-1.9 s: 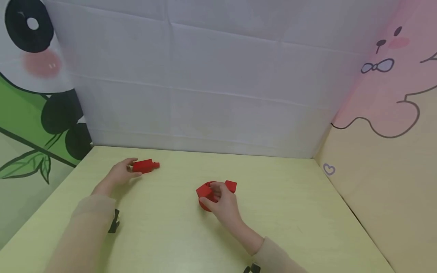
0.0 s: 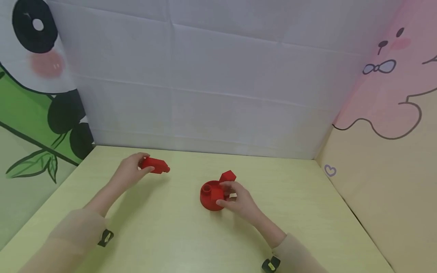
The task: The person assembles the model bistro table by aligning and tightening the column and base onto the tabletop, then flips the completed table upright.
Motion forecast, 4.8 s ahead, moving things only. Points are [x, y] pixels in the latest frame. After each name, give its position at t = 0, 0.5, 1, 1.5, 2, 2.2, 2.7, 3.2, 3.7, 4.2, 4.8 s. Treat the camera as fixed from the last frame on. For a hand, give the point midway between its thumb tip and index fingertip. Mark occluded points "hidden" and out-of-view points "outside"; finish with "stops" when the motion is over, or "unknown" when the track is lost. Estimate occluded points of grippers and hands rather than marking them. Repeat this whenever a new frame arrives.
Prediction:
red square table leg: [155, 165] [171, 168] [185, 173] [196, 175] [200, 182] [201, 185] [204, 190] [205, 190] stops
left hand: [146, 162] [162, 165] [176, 170] [189, 171] [196, 178] [198, 182] [202, 188] [204, 187] [206, 185] [201, 184] [202, 184]

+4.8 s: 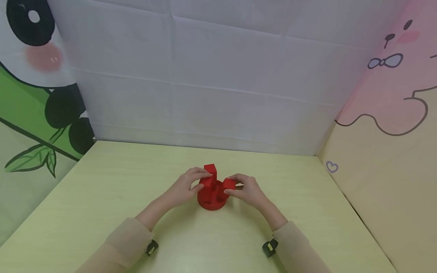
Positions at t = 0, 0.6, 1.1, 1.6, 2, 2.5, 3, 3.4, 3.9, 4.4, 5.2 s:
left hand: [202, 181] [205, 177] [207, 180] [207, 184] [207, 187] [210, 181] [212, 187] [209, 190] [202, 191] [200, 185] [199, 186]

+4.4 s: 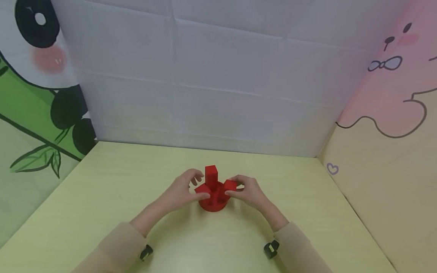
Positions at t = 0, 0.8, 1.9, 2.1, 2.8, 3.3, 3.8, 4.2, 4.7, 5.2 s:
red square table leg: [203, 192] [203, 189] [203, 187] [204, 186] [209, 187] [209, 186] [210, 186] [211, 188] stops

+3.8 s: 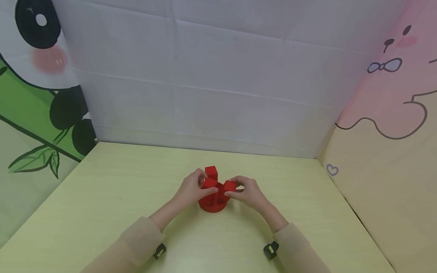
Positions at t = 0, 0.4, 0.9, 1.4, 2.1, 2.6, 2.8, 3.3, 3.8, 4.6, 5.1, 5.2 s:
red square table leg: [210, 187] [211, 189] [212, 193] [210, 192] [210, 194] [206, 195] [205, 195] [205, 194] [205, 194] [205, 194] [208, 182] [208, 179]
left hand: [206, 184] [207, 187] [207, 190] [209, 187] [208, 192] [204, 193] [202, 192] [202, 187] [201, 194] [201, 194] [205, 181] [205, 177]
right hand: [220, 187] [221, 187] [220, 188] [220, 188] [220, 188] [220, 188] [221, 188] [221, 188] [220, 188] [221, 188] [227, 180] [229, 181]

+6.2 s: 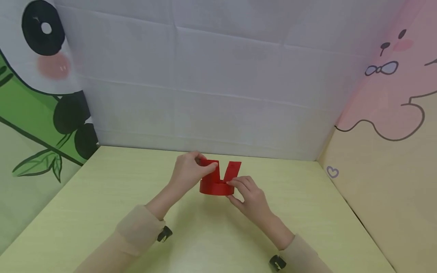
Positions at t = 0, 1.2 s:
red square table leg: [208, 169] [200, 185]
left hand: [205, 163] [202, 187]
right hand: [222, 189] [227, 179]

